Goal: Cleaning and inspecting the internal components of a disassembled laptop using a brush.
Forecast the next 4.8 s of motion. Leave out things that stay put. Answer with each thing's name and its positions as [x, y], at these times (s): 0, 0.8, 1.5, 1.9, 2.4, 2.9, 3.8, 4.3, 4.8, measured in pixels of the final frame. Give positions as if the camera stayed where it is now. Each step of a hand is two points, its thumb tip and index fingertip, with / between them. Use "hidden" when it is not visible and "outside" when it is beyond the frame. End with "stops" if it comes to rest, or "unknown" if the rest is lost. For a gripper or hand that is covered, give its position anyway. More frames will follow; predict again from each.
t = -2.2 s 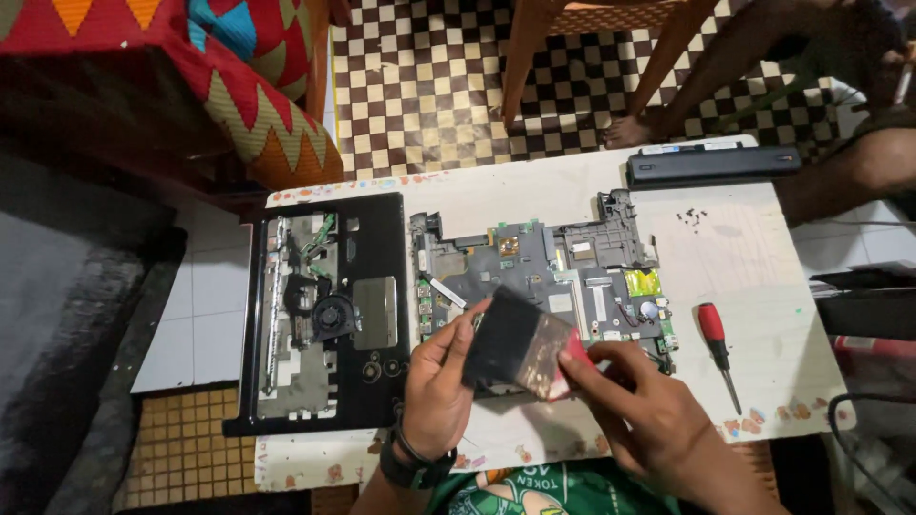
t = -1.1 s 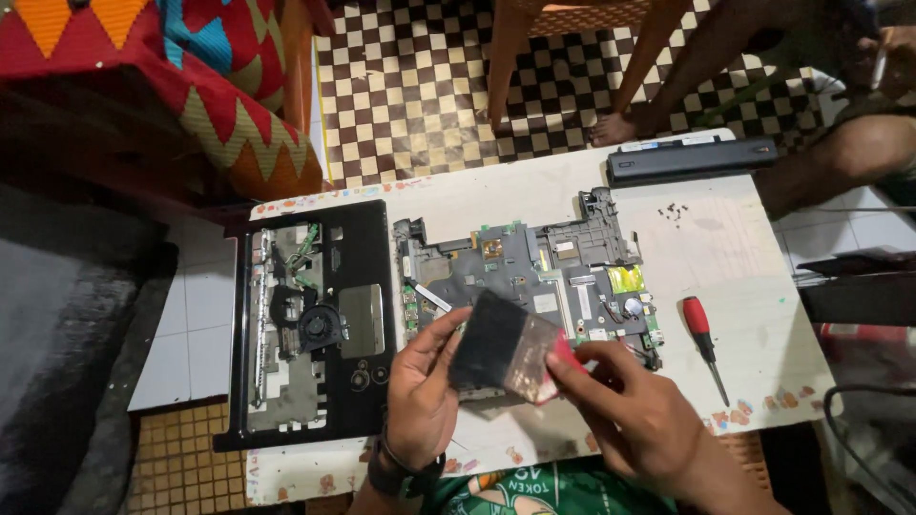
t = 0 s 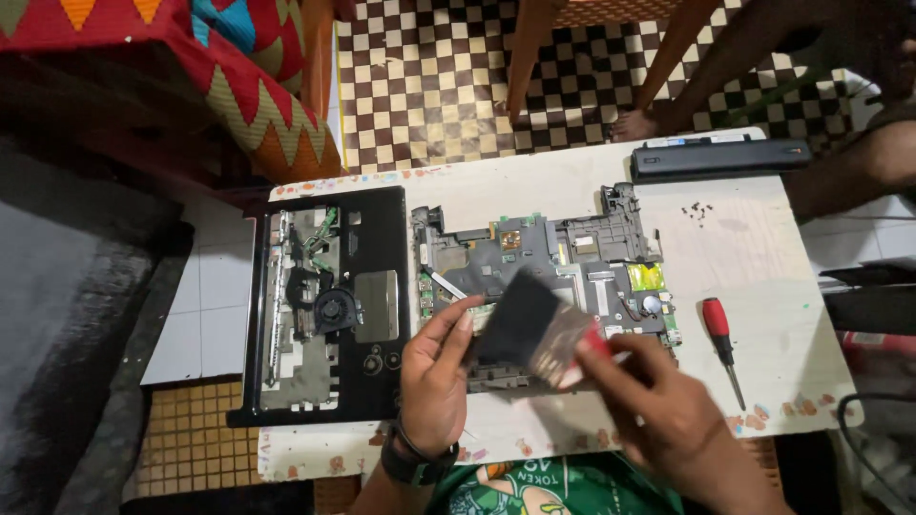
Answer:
wide paintbrush with red handle: [563, 343] [574, 339] [566, 341] [597, 311] [561, 328] [565, 341] [590, 328] [561, 346] [591, 355]
small green circuit card: [481, 318] [478, 323] [488, 319] [494, 317] hidden hidden [480, 316] [501, 331] [481, 322]
left hand: [467, 321]/[477, 297] [462, 320]/[469, 300] [480, 324]/[493, 305] [481, 328]/[493, 305] [473, 324]/[494, 304] [461, 319]/[479, 301] [463, 312]/[481, 305] [481, 324]/[506, 319] [461, 314]/[477, 324]
right hand: [614, 414]/[586, 343] [612, 392]/[592, 342] [610, 394]/[582, 347] [632, 373]/[611, 320] [612, 383]/[585, 336] [607, 389]/[584, 343] [630, 377]/[609, 334] [604, 399]/[577, 352] [623, 401]/[611, 359]

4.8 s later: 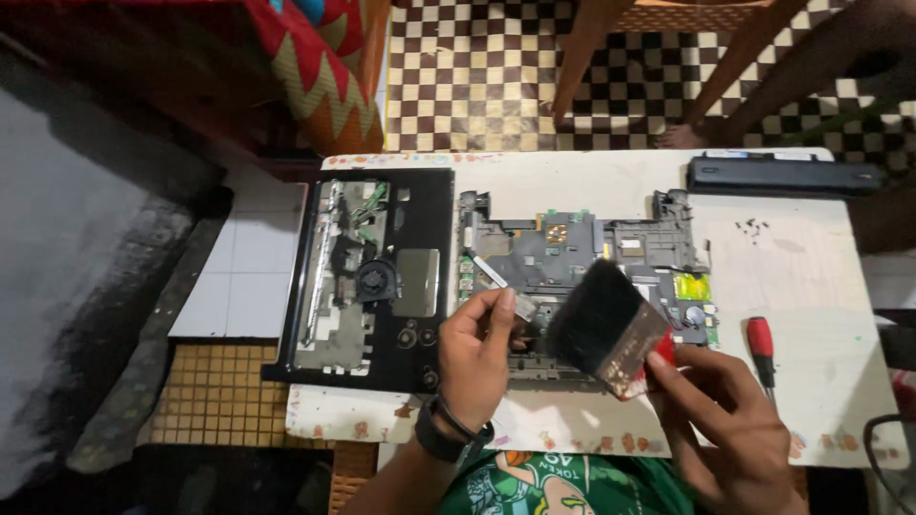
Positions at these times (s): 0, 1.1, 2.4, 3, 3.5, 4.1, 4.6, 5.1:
wide paintbrush with red handle: [634, 352] [638, 315] [614, 334] [610, 336] [609, 339] [597, 353] [639, 316] [609, 349]
small green circuit card: [524, 306] [545, 325] [539, 319] [534, 309] stops
left hand: [506, 296]/[519, 309] [532, 316]/[538, 317] [524, 307]/[535, 310] [525, 300]/[542, 298] [523, 303]/[539, 292] [522, 300]/[552, 285] [529, 305]/[552, 292] [533, 310]/[555, 296]
right hand: [662, 401]/[656, 357] [668, 368]/[658, 326] [652, 389]/[634, 340] [646, 386]/[630, 342] [647, 394]/[628, 342] [641, 407]/[619, 357] [675, 383]/[659, 325] [653, 399]/[631, 352]

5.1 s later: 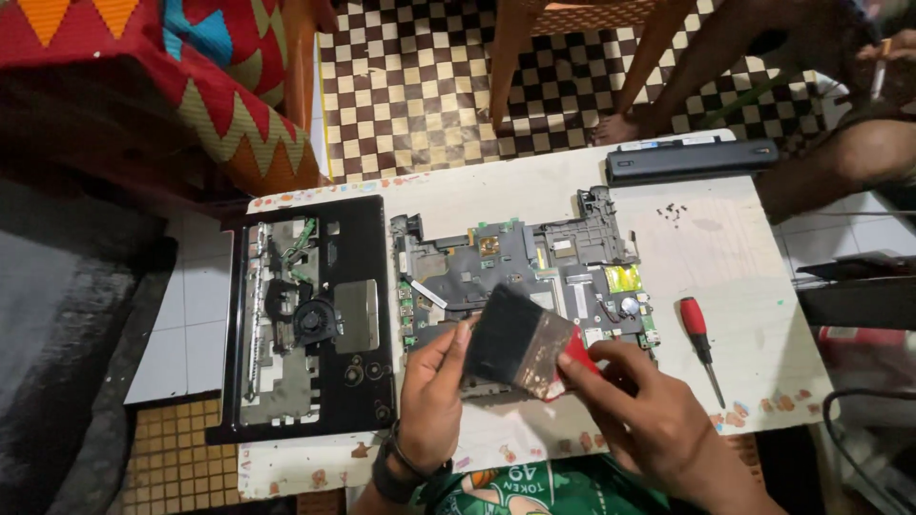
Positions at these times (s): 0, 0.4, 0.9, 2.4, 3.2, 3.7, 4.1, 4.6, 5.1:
wide paintbrush with red handle: [545, 356] [558, 335] [555, 349] [567, 332] [550, 343] [554, 352] [553, 353] [552, 345] [553, 346]
left hand: [465, 331]/[488, 311] [466, 331]/[490, 313] [460, 325]/[487, 309] [466, 334]/[490, 324] [459, 330]/[488, 306] [463, 331]/[483, 310] [457, 327]/[466, 305] [465, 334]/[470, 312] [454, 327]/[467, 301]
right hand: [595, 398]/[564, 357] [607, 410]/[581, 340] [600, 392]/[574, 353] [606, 376]/[587, 335] [601, 391]/[570, 348] [605, 398]/[572, 357] [609, 397]/[573, 357] [609, 407]/[572, 345] [609, 397]/[574, 351]

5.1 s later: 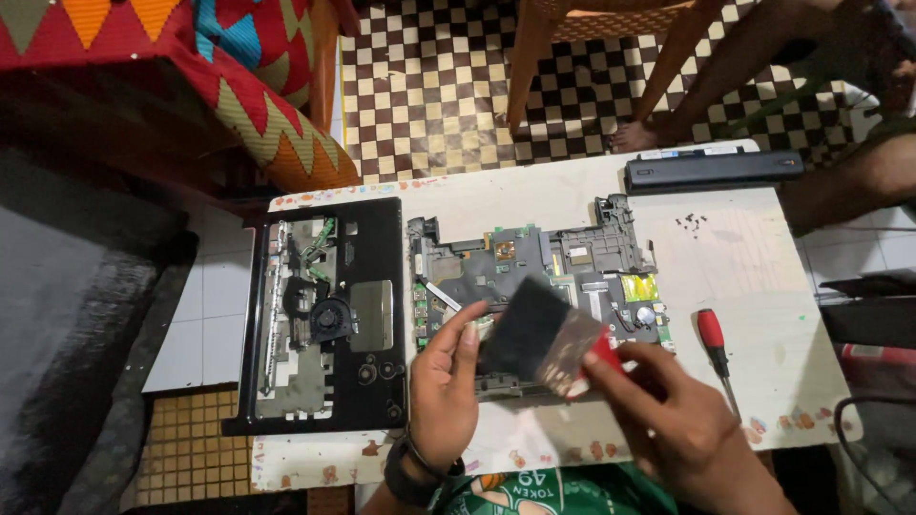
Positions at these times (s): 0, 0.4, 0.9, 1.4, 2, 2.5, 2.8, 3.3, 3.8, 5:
wide paintbrush with red handle: [570, 353] [563, 353] [588, 337] [585, 327] [613, 322] [606, 322] [605, 319] [601, 321] [619, 317] [663, 291]
small green circuit card: [484, 325] [487, 330] [491, 337] [493, 338] [347, 325] [285, 313] [310, 274] [331, 261] stops
left hand: [472, 330]/[485, 304] [481, 333]/[497, 320] [479, 337]/[491, 319] [492, 346]/[498, 319] [347, 336]/[350, 310] [281, 319]/[278, 309] [308, 273]/[304, 259] [322, 257]/[317, 261] [332, 247]/[324, 241] [575, 438]/[563, 397]
right hand: [625, 407]/[591, 360] [615, 397]/[584, 358] [646, 399]/[608, 347] [640, 393]/[604, 336] [646, 374]/[629, 331] [642, 368]/[623, 328] [643, 372]/[622, 327] [637, 370]/[620, 327] [649, 367]/[638, 325] [681, 374]/[666, 330]

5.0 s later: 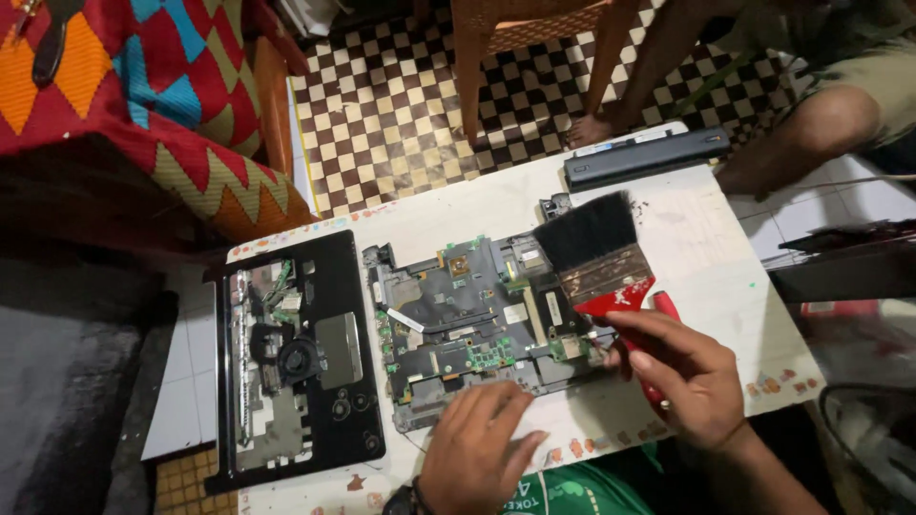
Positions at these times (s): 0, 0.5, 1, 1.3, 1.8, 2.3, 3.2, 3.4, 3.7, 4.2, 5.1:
wide paintbrush with red handle: [605, 278] [568, 261] [480, 274] [459, 271] [440, 361] [591, 273] [591, 236] [565, 306] [568, 354] [591, 300] [543, 349]
left hand: [545, 434]/[530, 396] [490, 408]/[471, 374] [505, 466]/[465, 406] [514, 490]/[467, 402] [508, 488]/[463, 406] [524, 482]/[472, 401] stops
right hand: [633, 355]/[615, 315] [590, 307]/[580, 295] [535, 319]/[484, 277] [496, 321]/[466, 283] [474, 400]/[447, 366] [603, 277]/[599, 273] [602, 296]/[592, 253] [618, 344]/[586, 319] [623, 403]/[591, 374] [607, 357]/[598, 320] [617, 379]/[573, 360]

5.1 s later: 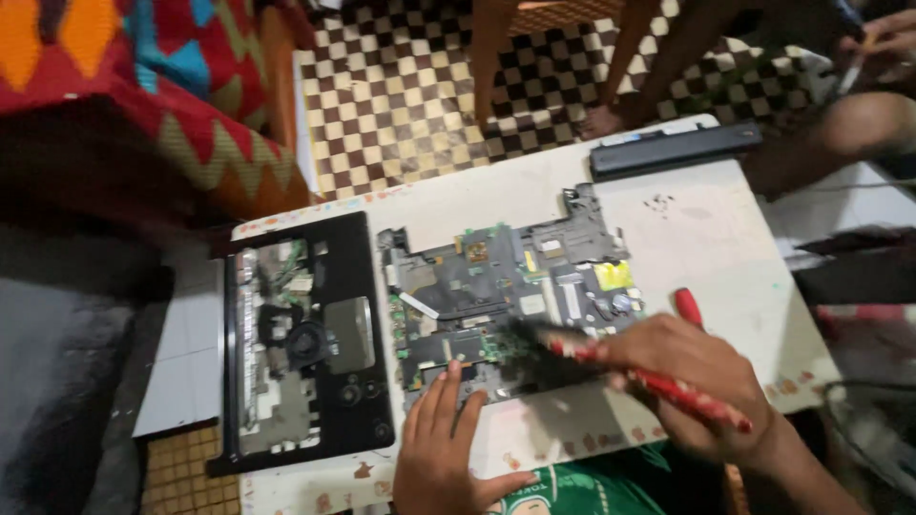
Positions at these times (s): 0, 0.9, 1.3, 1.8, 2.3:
wide paintbrush with red handle: [570, 345] [616, 190] [606, 181] [609, 157] [605, 185]
right hand: [649, 378]/[602, 357] [640, 189]/[640, 190] [633, 169]/[629, 175] [627, 149]/[617, 162] [633, 161]/[622, 173]

